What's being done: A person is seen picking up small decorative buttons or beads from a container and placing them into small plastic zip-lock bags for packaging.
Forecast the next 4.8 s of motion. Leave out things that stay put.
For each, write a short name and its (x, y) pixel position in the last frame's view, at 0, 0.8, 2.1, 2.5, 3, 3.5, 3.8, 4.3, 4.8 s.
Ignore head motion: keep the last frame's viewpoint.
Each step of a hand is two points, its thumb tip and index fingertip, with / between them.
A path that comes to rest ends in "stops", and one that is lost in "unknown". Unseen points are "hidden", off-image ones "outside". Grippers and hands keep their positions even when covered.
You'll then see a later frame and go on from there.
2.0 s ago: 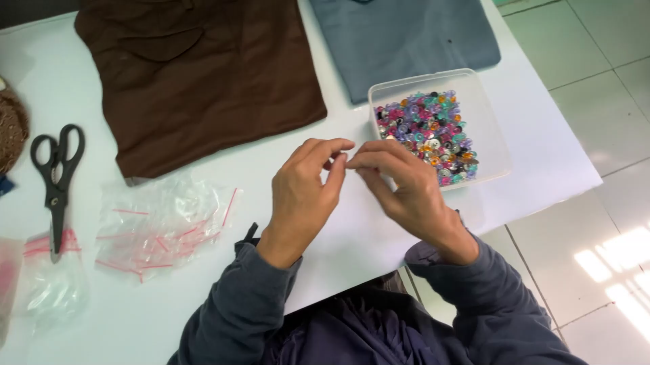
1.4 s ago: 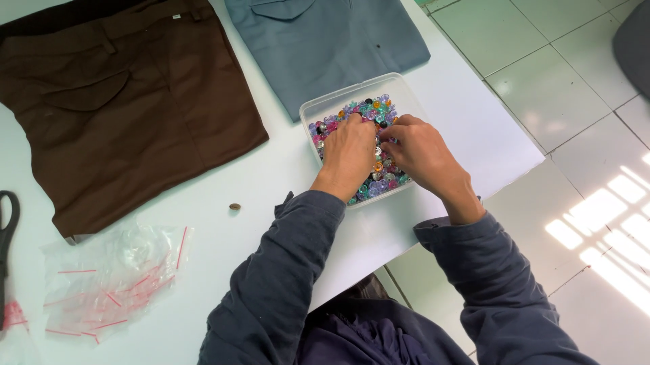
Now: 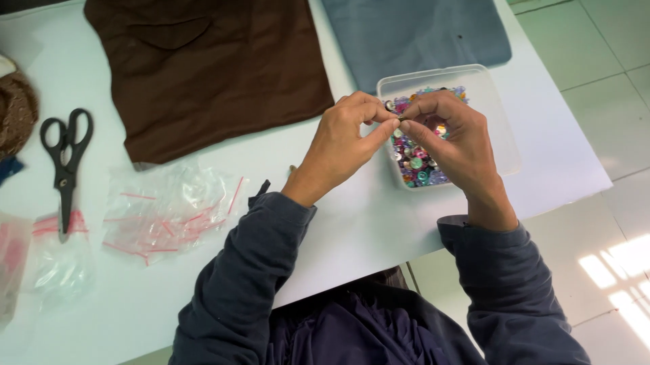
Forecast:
dark bronze button: (400, 119) (304, 169) (297, 173) stops
dark bronze button: hidden hidden hidden hidden hidden (464, 124) (457, 131) (411, 125) (307, 166)
left hand: (395, 123)/(394, 126) (291, 170)/(288, 165) (435, 163)/(435, 141) (433, 147)/(436, 119) (452, 133)/(461, 105) (457, 139)/(460, 122) (450, 140)/(457, 122) (406, 129)/(408, 123) (296, 180)/(295, 157)
right hand: (398, 125)/(405, 116) (315, 168)/(314, 166) (480, 138)/(472, 122) (455, 149)/(449, 126) (473, 114)/(464, 89) (471, 122)/(460, 87) (462, 133)/(469, 81) (413, 123)/(415, 77) (315, 165)/(298, 129)

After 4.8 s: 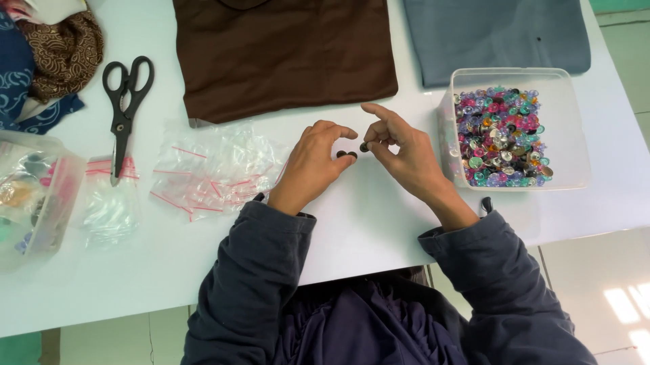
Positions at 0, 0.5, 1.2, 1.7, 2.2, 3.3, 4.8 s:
dark bronze button: (364, 147) (360, 152) (351, 152) stops
dark bronze button: hidden hidden hidden hidden (522, 142) (365, 152) (357, 151)
left hand: (350, 159)/(352, 136) (351, 161)/(350, 150) (480, 141)/(482, 121) (498, 150)/(505, 145) (513, 145)/(512, 141) (357, 164)/(358, 142) (490, 158)/(492, 141)
right hand: (372, 147)/(364, 107) (368, 152)/(357, 119) (519, 116)/(514, 99) (528, 159)/(530, 147) (532, 139)/(534, 141) (369, 152)/(370, 148) (530, 157)/(522, 143)

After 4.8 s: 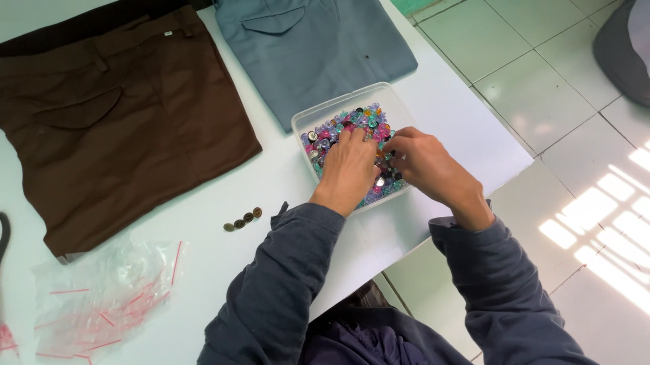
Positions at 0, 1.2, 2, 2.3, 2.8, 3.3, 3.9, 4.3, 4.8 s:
dark bronze button: hidden (342, 171) (242, 235) stops
left hand: (374, 170)/(368, 155) (337, 170)/(333, 170) (231, 243)/(233, 235) (232, 244)/(232, 237) (277, 212)/(277, 204) (373, 157)/(376, 157) (360, 165)/(356, 162) (351, 162)/(352, 159) (356, 132)/(356, 137)
right hand: (396, 162)/(387, 152) (343, 173)/(347, 167) (253, 229)/(253, 225) (248, 228)/(248, 225) (292, 200)/(288, 196) (397, 162)/(399, 157) (387, 161)/(384, 157) (386, 147)/(381, 142) (366, 131)/(369, 130)

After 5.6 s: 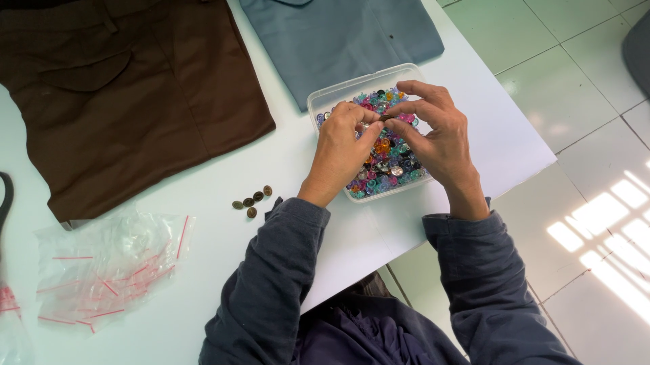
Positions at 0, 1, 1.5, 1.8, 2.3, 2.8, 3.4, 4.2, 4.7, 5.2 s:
dark bronze button: (383, 119) (254, 185) (260, 210) stops
left hand: (379, 122)/(380, 121) (247, 195)/(253, 186) (254, 219)/(249, 204) (254, 218)/(249, 206) (278, 179)/(277, 175) (360, 169)/(358, 166) (373, 129)/(370, 95) (361, 135)/(365, 114) (372, 125)/(382, 109) (379, 131)/(379, 123)
right hand: (387, 118)/(389, 112) (263, 182)/(258, 178) (271, 205)/(269, 202) (271, 201)/(265, 198) (288, 188)/(283, 186) (390, 177)/(383, 122) (394, 113)/(388, 91) (411, 134)/(395, 116) (393, 127)/(389, 117) (389, 118)/(392, 115)

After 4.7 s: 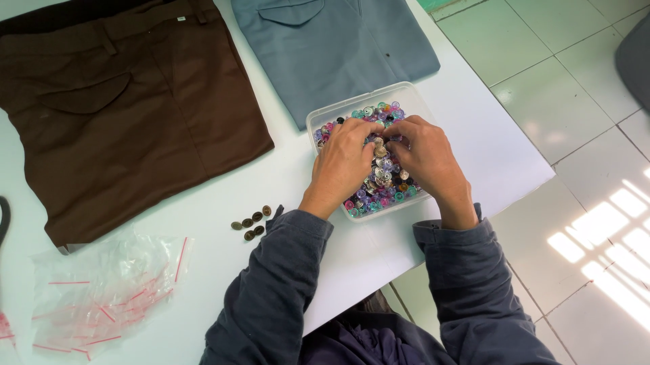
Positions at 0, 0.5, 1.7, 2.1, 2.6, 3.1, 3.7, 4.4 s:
dark bronze button: (237, 225) (237, 225) (237, 225) hidden hidden hidden (252, 227) (256, 223)
dark bronze button: (247, 223) (247, 223) (247, 223) (247, 223) (247, 223) (247, 223) (253, 224) (260, 220)
dark bronze button: hidden (384, 141) (377, 128) (296, 170) (281, 224) stops
left hand: (369, 145)/(379, 129) (376, 151)/(376, 143) (370, 136)/(368, 137) (279, 186)/(279, 182) (258, 244)/(246, 223) (258, 238)/(246, 220) (254, 241)/(245, 217) (259, 240)/(252, 217)
right hand: (390, 145)/(386, 135) (386, 137)/(389, 134) (376, 130)/(379, 133) (294, 171)/(297, 172) (279, 224)/(277, 222) (279, 218)/(273, 212) (278, 228)/(260, 210) (275, 231)/(260, 211)

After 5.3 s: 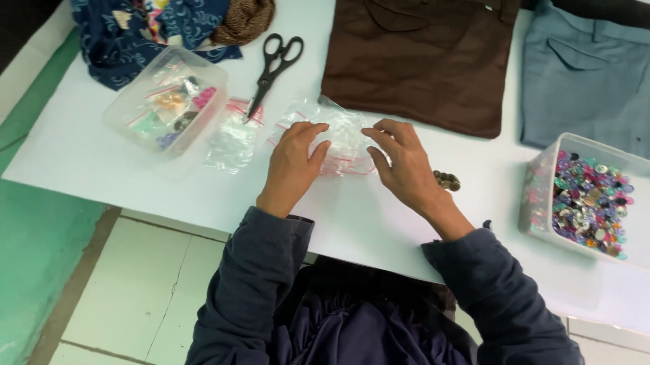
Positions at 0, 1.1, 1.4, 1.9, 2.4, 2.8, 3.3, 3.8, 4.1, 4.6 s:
small clear zip-lock bag: hidden (367, 128) (454, 129) (468, 136) (456, 139) (455, 150) (447, 157) (446, 160) (434, 127) (435, 147)
left hand: (325, 142)/(324, 126) (365, 127)/(364, 113) (444, 130)/(441, 127) (461, 144)/(457, 142) (446, 148)/(446, 148) (454, 166)/(468, 121) (448, 167)/(459, 140) (456, 174)/(457, 146) (455, 141)/(444, 114) (445, 160)/(443, 136)
right hand: (371, 147)/(365, 131) (380, 133)/(376, 132) (469, 128)/(473, 116) (471, 143)/(473, 139) (467, 152)/(465, 153) (459, 161)/(455, 161) (445, 173)/(443, 167) (446, 174)/(446, 164) (482, 146)/(477, 140) (443, 173)/(448, 168)

